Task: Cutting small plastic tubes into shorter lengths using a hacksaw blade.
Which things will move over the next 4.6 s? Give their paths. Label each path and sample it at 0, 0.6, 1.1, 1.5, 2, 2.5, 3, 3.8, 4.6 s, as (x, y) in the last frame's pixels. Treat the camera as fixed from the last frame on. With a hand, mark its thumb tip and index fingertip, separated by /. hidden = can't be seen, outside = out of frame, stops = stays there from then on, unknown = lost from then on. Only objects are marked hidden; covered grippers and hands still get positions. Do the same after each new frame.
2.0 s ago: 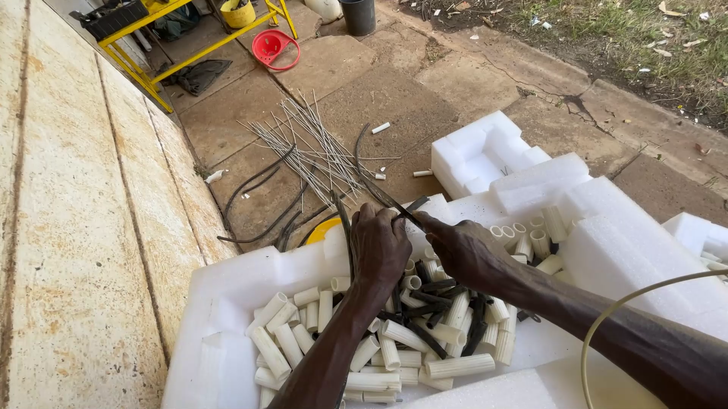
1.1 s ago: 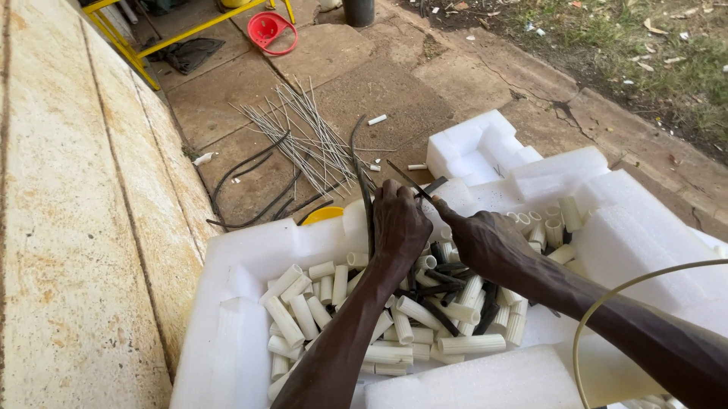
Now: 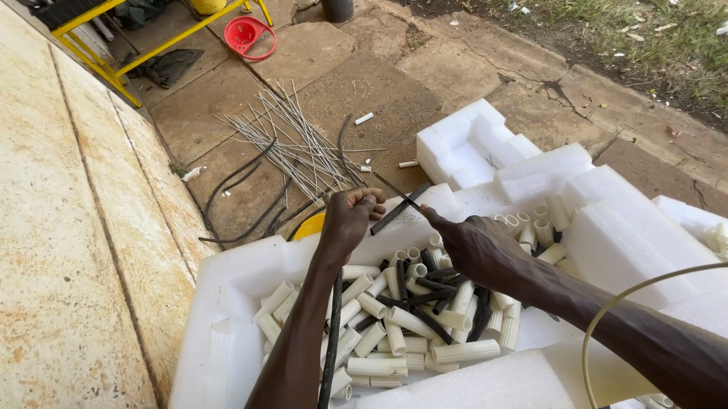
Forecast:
hacksaw blade: (412, 203) (407, 204) (394, 197) (404, 203) (401, 199) (400, 196) (395, 195) (413, 208) (419, 215)
long black tube: (337, 298) (337, 240) (337, 239) (341, 238) (345, 238) (349, 239) (346, 238) stops
left hand: (372, 198)/(384, 195) (402, 210)/(396, 209) (400, 211)/(395, 212) (406, 207)/(397, 210) (407, 207)/(400, 211) (408, 205)/(403, 211) (402, 206)/(396, 211) stops
right hand: (444, 238)/(426, 217) (443, 240)/(422, 214) (424, 223)/(407, 208) (441, 232)/(422, 215) (437, 229)/(418, 210) (427, 226)/(413, 212) (424, 226)/(403, 205) (427, 236)/(431, 233) (463, 264)/(436, 229)

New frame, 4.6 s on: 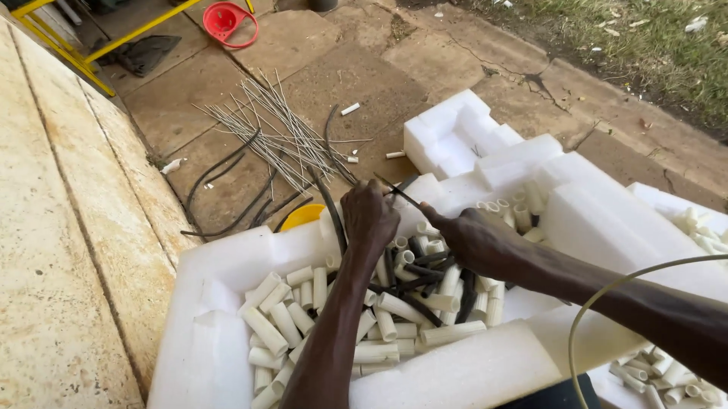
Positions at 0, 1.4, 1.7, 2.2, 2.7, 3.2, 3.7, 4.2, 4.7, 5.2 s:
hacksaw blade: (412, 201) (409, 198) (413, 206) (423, 206) (419, 206) (404, 195) (418, 204) (407, 127) (402, 160) (407, 151)
left hand: (391, 196)/(389, 196) (395, 197)/(391, 195) (386, 194)/(386, 192) (387, 193)/(383, 191) (383, 193)/(382, 192) (384, 195)/(383, 193) (390, 195)/(388, 192) (381, 184)/(386, 178) (390, 175)/(392, 162) (389, 181)/(393, 175)
right hand: (456, 249)/(428, 215) (445, 246)/(421, 211) (443, 249)/(423, 223) (465, 238)/(442, 225) (457, 242)/(434, 223) (433, 223)/(415, 209) (446, 251)/(428, 222) (409, 152)/(410, 149) (412, 172)/(414, 200) (419, 164)/(423, 182)

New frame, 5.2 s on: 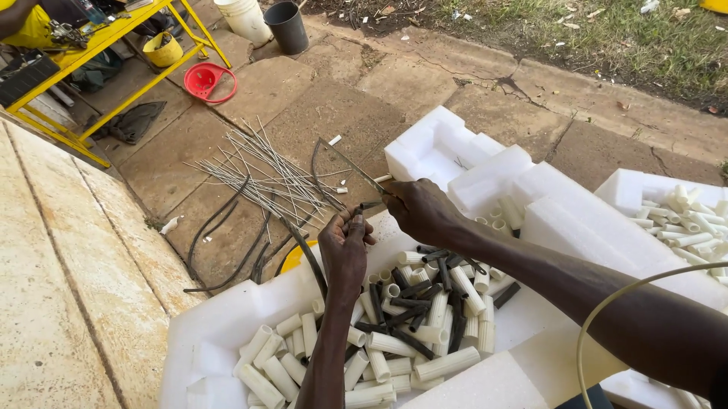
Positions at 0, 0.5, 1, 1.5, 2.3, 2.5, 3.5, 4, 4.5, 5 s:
hacksaw blade: (373, 184) (369, 210) (368, 209) (374, 198) (378, 212) (381, 220) (374, 205) (372, 215) (371, 212) (368, 210)
left hand: (359, 217)/(363, 209) (356, 215)/(362, 211) (360, 216)/(362, 214) (362, 216)/(366, 216) (385, 227)/(388, 223) (369, 222)/(370, 219) (374, 220)/(378, 217) (357, 220)/(360, 219) (359, 219)/(364, 221) (365, 222)/(368, 221)
right hand: (386, 195)/(394, 211) (381, 229)/(392, 230) (395, 236)/(395, 233) (392, 224)/(400, 226) (387, 224)/(405, 235) (390, 225)/(407, 240) (381, 216)/(398, 229) (379, 227)/(395, 244) (385, 239)/(396, 244) (387, 235)/(393, 244)

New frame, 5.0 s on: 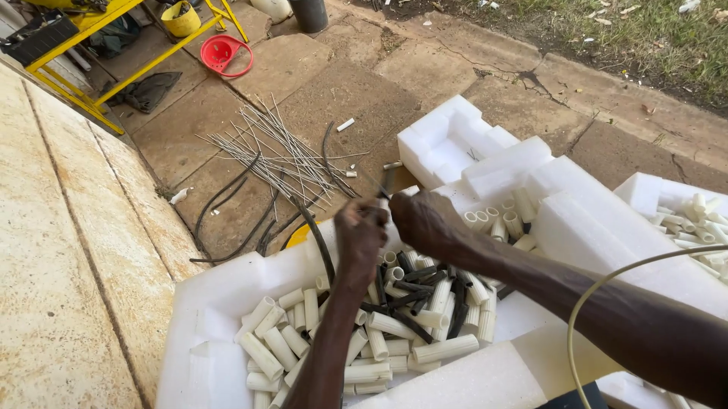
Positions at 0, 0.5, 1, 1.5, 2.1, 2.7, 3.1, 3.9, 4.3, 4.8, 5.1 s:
hacksaw blade: (381, 192) (398, 150) (394, 191) (404, 179) (404, 195) (400, 185) (405, 204) (406, 161) (380, 193) (410, 182) (421, 173)
long black tube: (323, 247) (319, 243) (316, 237) (322, 243) (322, 241) (318, 234) (319, 239) (311, 253) (304, 253) (309, 261) (312, 266)
short black tube piece: hidden hidden hidden hidden hidden (430, 205) (433, 227) (438, 192) hidden hidden hidden
left hand: (377, 203)/(381, 202) (375, 199)/(380, 203) (373, 196)/(384, 199) (400, 205)/(405, 190) (404, 225)/(410, 227) (399, 212)/(410, 220) (411, 232)/(418, 241) (373, 195)/(388, 204) (353, 200)/(367, 200) (404, 217)/(389, 189) (393, 213)/(390, 202)
right hand: (398, 218)/(403, 228) (398, 179)/(408, 187) (389, 204)/(409, 222) (397, 191)/(407, 211) (399, 210)/(413, 224) (400, 194)/(412, 212) (396, 221)/(417, 237) (402, 170)/(416, 181) (385, 204)/(401, 225) (396, 198)/(406, 210) (408, 186)/(412, 194)

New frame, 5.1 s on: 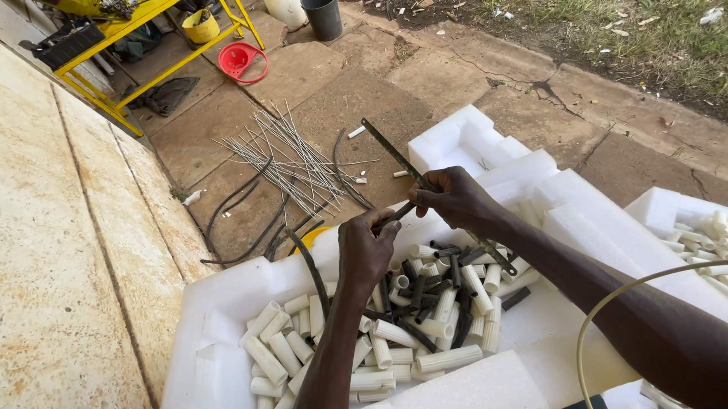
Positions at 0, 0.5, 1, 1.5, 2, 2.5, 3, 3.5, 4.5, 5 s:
hacksaw blade: (425, 184) (410, 193) (396, 209) (389, 218) (378, 214) (375, 214) (377, 216) (380, 218) (396, 229) (376, 220)
left hand: (397, 223)/(394, 211) (376, 225)/(372, 216) (376, 229)/(373, 226) (378, 229)/(378, 224) (371, 223)/(370, 221) (379, 225)/(374, 223) (383, 222)/(376, 223) (387, 224)/(379, 225) (383, 222)/(376, 225) (381, 229)/(375, 230)
right hand: (412, 196)/(416, 204) (418, 203)/(413, 195) (404, 218)/(395, 203) (399, 230)/(384, 210) (398, 229)/(381, 215) (402, 231)/(384, 218) (403, 241)/(390, 228) (410, 238)/(397, 224) (432, 264)/(416, 246) (407, 249)/(389, 228)

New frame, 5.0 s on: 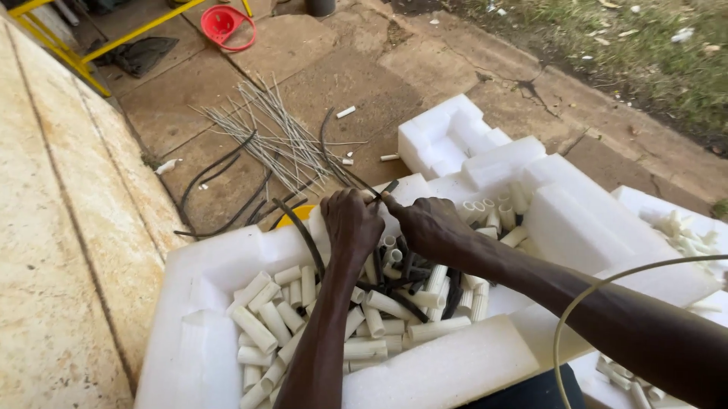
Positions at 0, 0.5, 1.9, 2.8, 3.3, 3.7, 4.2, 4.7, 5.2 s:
hacksaw blade: (377, 194) (372, 191) (407, 208) (388, 202) (379, 191) (373, 192) (373, 192) (369, 192) (388, 200)
right hand: (407, 224)/(388, 203) (402, 228)/(387, 210) (441, 253)/(419, 218) (422, 237)/(400, 208) (413, 229)/(395, 210) (403, 223)/(386, 201) (406, 220)/(387, 200) (399, 222)/(385, 209) (404, 217)/(415, 237)

